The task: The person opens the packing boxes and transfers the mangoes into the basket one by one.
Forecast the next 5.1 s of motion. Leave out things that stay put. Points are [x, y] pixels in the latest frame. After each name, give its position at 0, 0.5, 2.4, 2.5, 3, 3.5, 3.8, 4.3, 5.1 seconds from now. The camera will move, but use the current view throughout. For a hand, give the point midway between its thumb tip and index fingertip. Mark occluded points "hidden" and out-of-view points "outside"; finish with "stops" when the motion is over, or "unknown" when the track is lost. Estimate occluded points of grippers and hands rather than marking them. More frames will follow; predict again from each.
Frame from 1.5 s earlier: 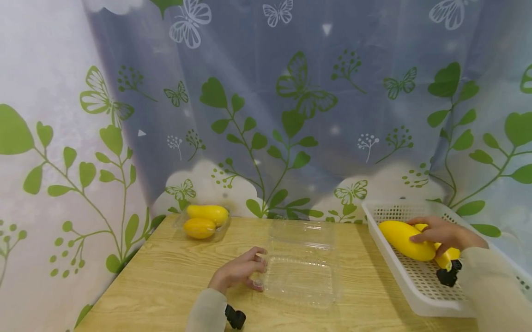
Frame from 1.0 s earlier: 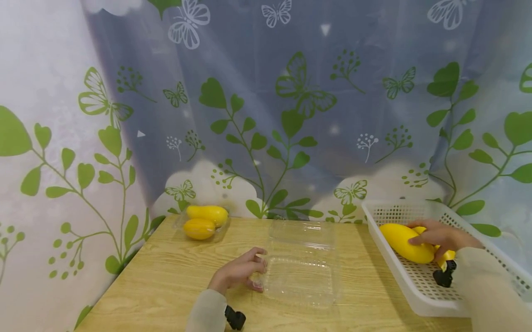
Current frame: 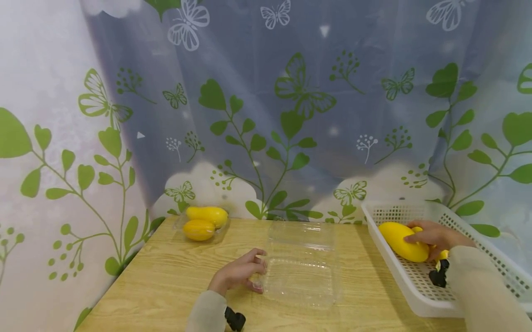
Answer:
right hand: [398, 229] [398, 228] [405, 230] [405, 229] [403, 221] [395, 213] [388, 212] [375, 213] [346, 232]

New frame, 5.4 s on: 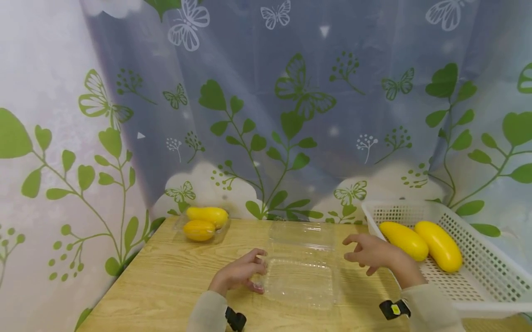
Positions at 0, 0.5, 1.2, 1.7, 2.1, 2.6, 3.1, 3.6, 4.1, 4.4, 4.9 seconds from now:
clear plastic clamshell box: [300, 265] [300, 265] [302, 265] [304, 264] [306, 265] [313, 265] [319, 264] [323, 264] stops
left hand: [268, 257] [268, 257] [268, 257] [269, 257] [271, 256] [278, 256] [285, 258] [289, 257] [292, 257] [290, 255] [270, 242]
right hand: [339, 245] [334, 254] [331, 258] [334, 257] [337, 257] [344, 256] [350, 254] [355, 253] [358, 253] [355, 252] [350, 241]

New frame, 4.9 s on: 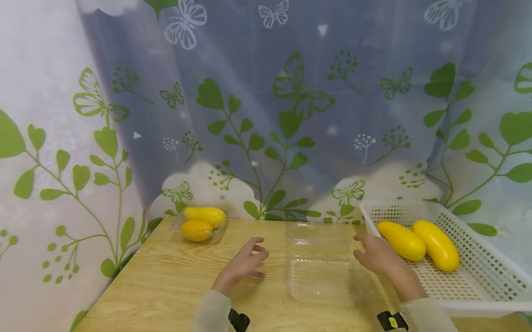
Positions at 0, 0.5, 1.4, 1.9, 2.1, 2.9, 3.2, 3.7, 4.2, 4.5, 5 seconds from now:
clear plastic clamshell box: [199, 226] [199, 226] [201, 225] [202, 226] [203, 228] [207, 241] [212, 246] [222, 261] stops
large yellow mango: [205, 216] [205, 216] [205, 216] [206, 215] [206, 216] [210, 229] [215, 234] [225, 247] stops
small orange-yellow mango: [196, 231] [196, 231] [196, 231] [199, 231] [200, 233] [206, 247] [210, 253] [219, 269] [221, 274] stops
left hand: [268, 242] [229, 225] [183, 215] [186, 218] [187, 221] [191, 234] [195, 240] [203, 252] [209, 251] stops
right hand: [348, 240] [317, 238] [309, 240] [305, 240] [303, 240] [275, 240] [261, 241] [248, 246] [243, 255] stops

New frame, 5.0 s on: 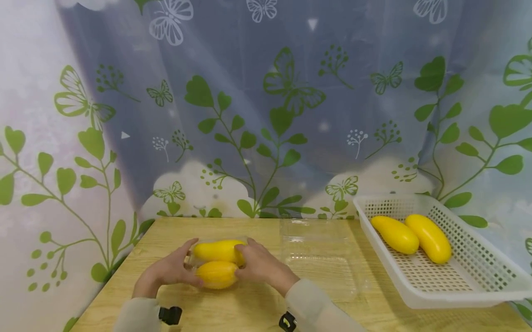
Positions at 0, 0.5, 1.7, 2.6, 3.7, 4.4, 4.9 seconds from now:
right hand: [237, 255] [233, 259] [233, 255] [239, 254] [252, 250] [249, 260] [249, 261]

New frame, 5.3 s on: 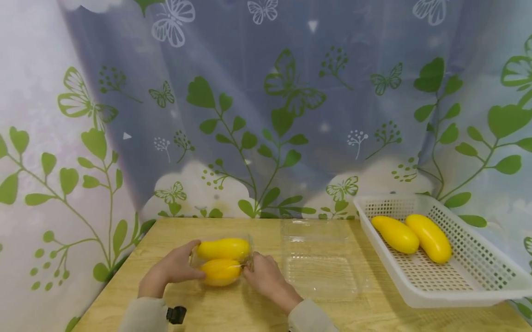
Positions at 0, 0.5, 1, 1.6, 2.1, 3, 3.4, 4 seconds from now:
right hand: [249, 262] [249, 264] [252, 264] [253, 265] [254, 265] [253, 265] [254, 256] [247, 244]

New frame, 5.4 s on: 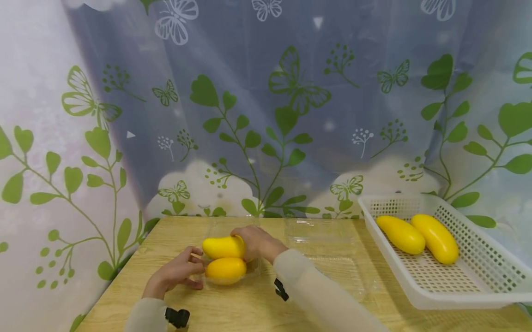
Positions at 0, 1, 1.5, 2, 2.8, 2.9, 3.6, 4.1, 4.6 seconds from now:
large yellow mango: [230, 247] [229, 247] [230, 244] [233, 238] [249, 239] [253, 239] [269, 236] [279, 235] [293, 233]
right hand: [239, 243] [238, 242] [239, 237] [242, 231] [257, 231] [260, 230] [276, 227] [286, 226] [298, 224]

